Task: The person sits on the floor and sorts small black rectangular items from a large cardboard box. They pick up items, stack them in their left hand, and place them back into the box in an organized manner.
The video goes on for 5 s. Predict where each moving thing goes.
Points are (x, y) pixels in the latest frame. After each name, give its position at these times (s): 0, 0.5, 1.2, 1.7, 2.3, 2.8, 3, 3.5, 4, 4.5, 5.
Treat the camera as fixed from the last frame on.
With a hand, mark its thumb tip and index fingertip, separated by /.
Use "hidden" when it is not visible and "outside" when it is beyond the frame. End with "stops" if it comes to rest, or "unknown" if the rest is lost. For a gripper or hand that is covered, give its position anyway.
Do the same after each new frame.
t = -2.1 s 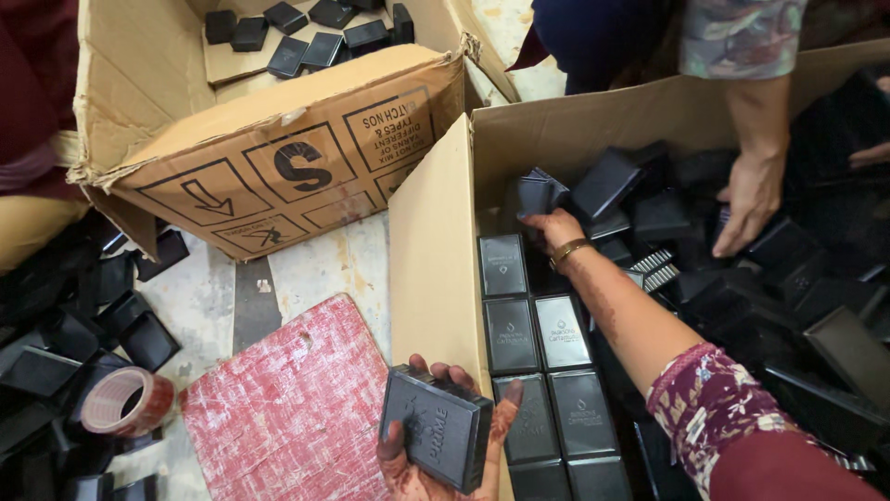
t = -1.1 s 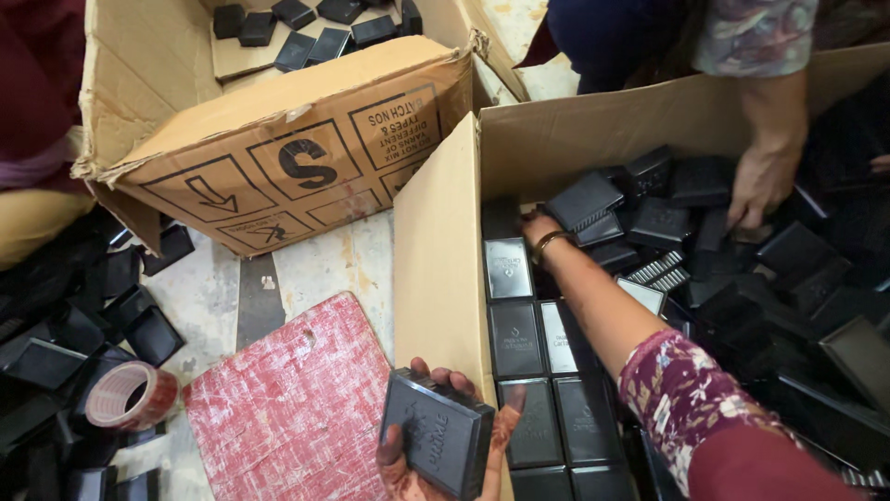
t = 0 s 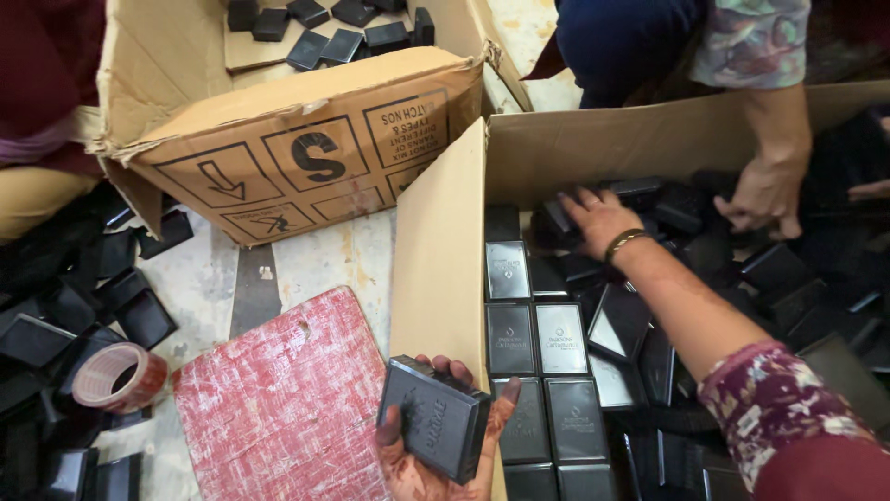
black embossed plastic case: (434, 416) (435, 418) (548, 198) (507, 212) (507, 212) (507, 212) (507, 212) (507, 212) (507, 212) hidden hidden
stack of black plastic cases: hidden hidden hidden hidden hidden hidden hidden (743, 480) (736, 497) (859, 458) outside
left hand: (391, 412)/(416, 360) (391, 409)/(408, 366) (473, 451)/(477, 358) (474, 431)/(501, 375) (473, 416)/(484, 367) (485, 400)/(485, 348) (511, 397)/(495, 347) (726, 500)/(697, 449) outside/(692, 448) (812, 438)/(782, 388) (831, 453)/(802, 386)
right hand: (577, 240)/(556, 194) (525, 201)/(543, 188) (553, 195)/(551, 192) (570, 216)/(555, 209) (494, 217)/(510, 209) (720, 486)/(676, 426) outside outside outside outside outside

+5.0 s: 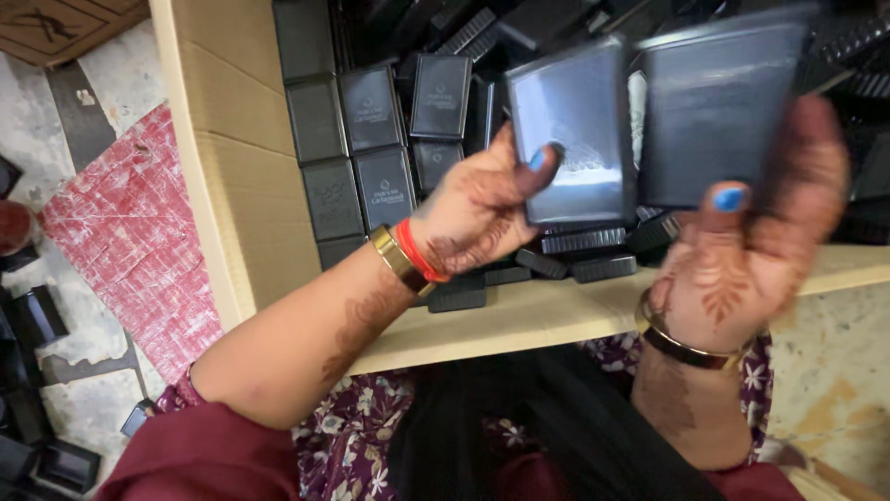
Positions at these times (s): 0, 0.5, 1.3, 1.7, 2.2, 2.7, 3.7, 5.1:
stack of black plastic cases: (647, 125) (761, 182) (618, 183) (720, 173) (810, 175) (755, 168) (708, 443) (2, 254)
left hand: (549, 163)/(566, 105) (477, 232)/(472, 216) (601, 226)/(541, 101) (530, 200)/(575, 162) (459, 131)/(454, 116) (490, 172)/(486, 90) outside/(692, 381) outside/(24, 180)
right hand: (723, 192)/(779, 132) (806, 188)/(797, 131) (634, 233)/(680, 115) (647, 228)/(791, 151) (860, 214)/(852, 146) (739, 241)/(798, 152) outside/(748, 373) (507, 257)/(498, 222)

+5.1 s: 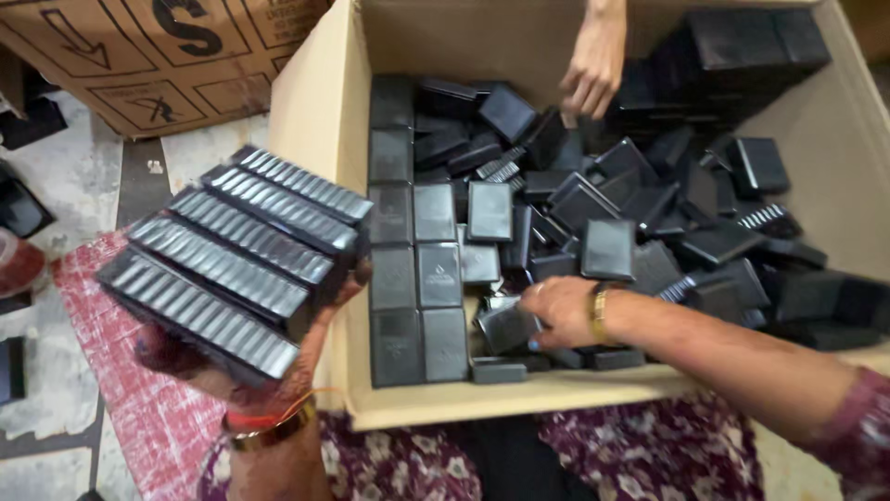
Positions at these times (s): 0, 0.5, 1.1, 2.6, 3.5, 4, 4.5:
stack of black plastic cases: (239, 262) (275, 250) (288, 243) (305, 242) (313, 240) (318, 241) (323, 233)
left hand: (175, 337)/(253, 212) (193, 301)/(269, 222) (211, 295)/(271, 211) (232, 288)/(280, 213) (242, 295)/(276, 240) (253, 288)/(288, 233) (257, 277)/(292, 222)
right hand: (538, 344)/(527, 314) (518, 336)/(499, 330) (562, 257)/(558, 254) (504, 382)/(491, 355) (540, 350)/(531, 332) (524, 364)/(487, 333) (517, 336)/(516, 288)

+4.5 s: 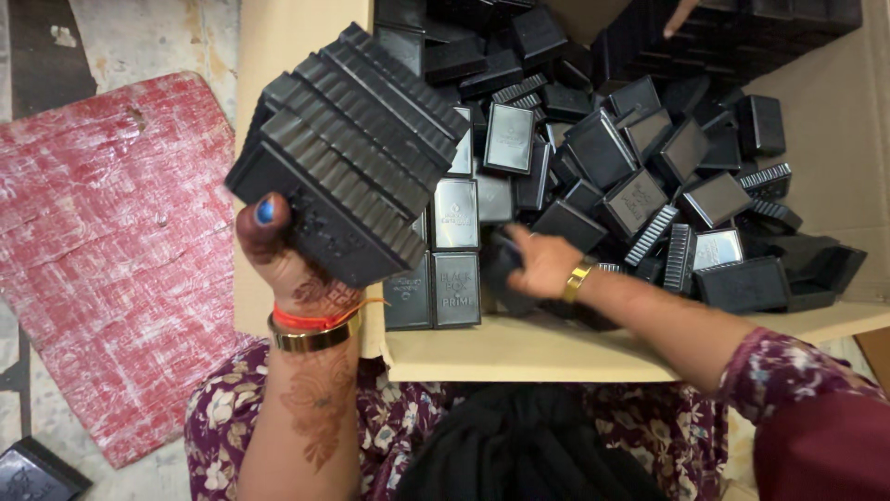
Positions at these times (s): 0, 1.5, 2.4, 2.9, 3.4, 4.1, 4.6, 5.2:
stack of black plastic cases: (350, 153) (460, 245) (410, 194) (408, 200) (406, 205) (386, 227) (430, 238) (351, 178)
black plastic case with logo: (509, 138) (509, 138) (509, 138) (509, 138) (509, 138) (517, 170) (579, 130) (424, 133)
black embossed plastic case: hidden (552, 208) (512, 269) (498, 280) (503, 289) stops
left hand: (271, 202)/(306, 134) (396, 244)/(449, 168) (370, 178)/(400, 151) (368, 188)/(401, 158) (370, 194)/(397, 166) (344, 215)/(366, 187) (412, 236)/(421, 182) (262, 183)/(347, 153)
right hand: (517, 282)/(515, 232) (566, 177)/(537, 169) (538, 273)/(523, 253) (507, 308)/(503, 299) (527, 217)/(520, 200) (491, 217)/(491, 163) (537, 183)/(539, 145) (503, 238)/(473, 236)

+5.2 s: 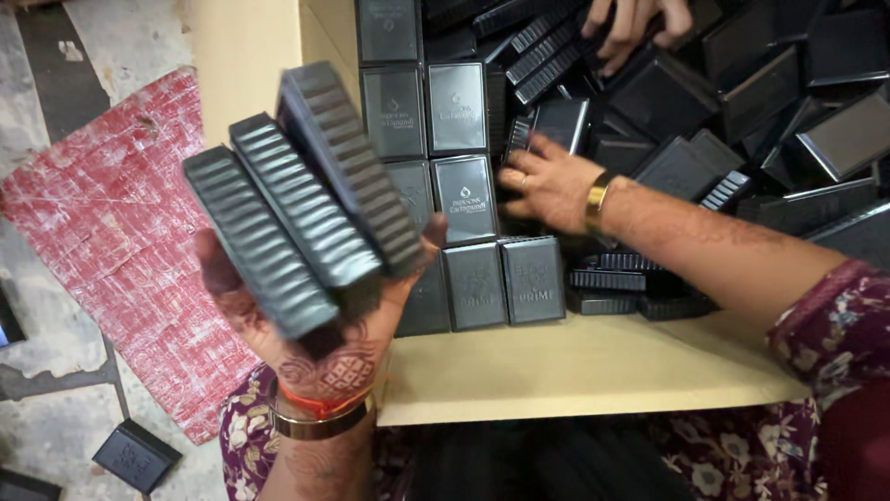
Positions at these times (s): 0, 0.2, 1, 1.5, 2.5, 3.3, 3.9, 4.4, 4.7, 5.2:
stack of black plastic cases: (303, 209) (315, 207) (459, 312) (409, 239) (373, 214) (370, 215) (369, 210) (372, 213) stops
black plastic case with logo: (350, 167) (356, 162) (475, 419) (407, 204) (343, 199) (340, 200) (353, 180) (347, 183) (345, 185) (356, 184)
black plastic case: hidden hidden (593, 181) (568, 224) (459, 173) (453, 173) (448, 160) (454, 174) stops
left hand: (196, 237)/(292, 181) (207, 246)/(273, 169) (416, 418)/(440, 220) (387, 284)/(406, 200) (244, 251)/(306, 185) (239, 251)/(301, 190) (239, 251)/(308, 179) (240, 254)/(304, 183) (244, 253)/(309, 177) (238, 256)/(304, 186)
right hand: (539, 211)/(505, 210) (537, 197)/(506, 199) (610, 206)/(609, 154) (671, 144)/(547, 124) (572, 164)/(561, 146) (590, 151)/(584, 145) (532, 204)/(521, 168) (548, 192)/(528, 173) (551, 217)/(529, 188) (492, 187)/(523, 144)

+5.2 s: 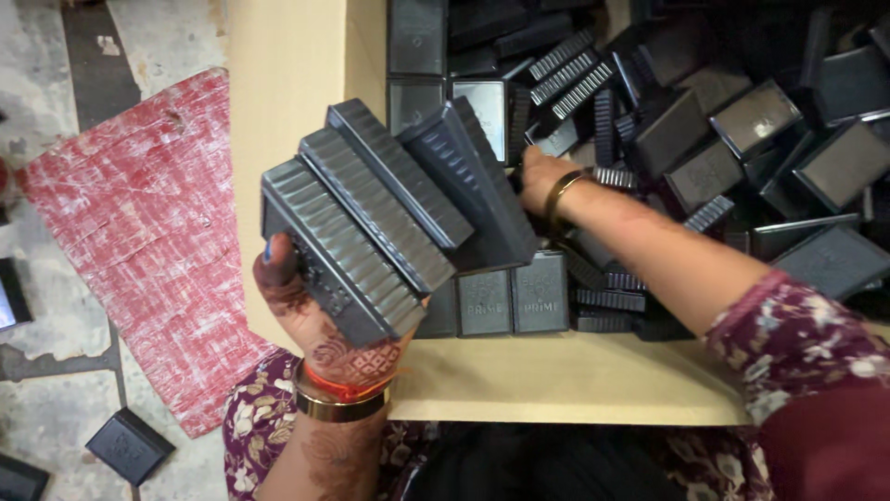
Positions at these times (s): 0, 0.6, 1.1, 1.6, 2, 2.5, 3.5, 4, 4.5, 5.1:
stack of black plastic cases: (392, 216) (376, 216) (370, 212) (415, 232) (454, 248) (420, 236) (431, 227) (412, 228) (413, 216) (424, 241)
black plastic case with logo: (399, 174) (386, 175) (379, 172) (434, 199) hidden hidden hidden hidden hidden hidden
black plastic case: (473, 184) (467, 183) (458, 179) (499, 216) (486, 246) (533, 186) (530, 222) (528, 215) stops
black ribbed plastic case: hidden hidden hidden hidden hidden hidden (512, 132) (516, 119) (518, 123) (354, 224)
left hand: (267, 242)/(333, 181) (258, 249)/(319, 203) (257, 248)/(306, 205) (324, 228)/(370, 184) (416, 238)/(447, 195) (375, 212)/(404, 186) (389, 205)/(412, 170) (357, 208)/(392, 177) (368, 211)/(396, 178) (337, 221)/(391, 166)
right hand: (502, 201)/(533, 161) (504, 197)/(541, 163) (522, 228)/(521, 181) (523, 150)/(522, 123) (513, 264)/(515, 121) (550, 174)/(540, 155) (544, 208)/(549, 161) (513, 130)/(538, 98) (523, 125)/(547, 85) (517, 116)/(494, 115)

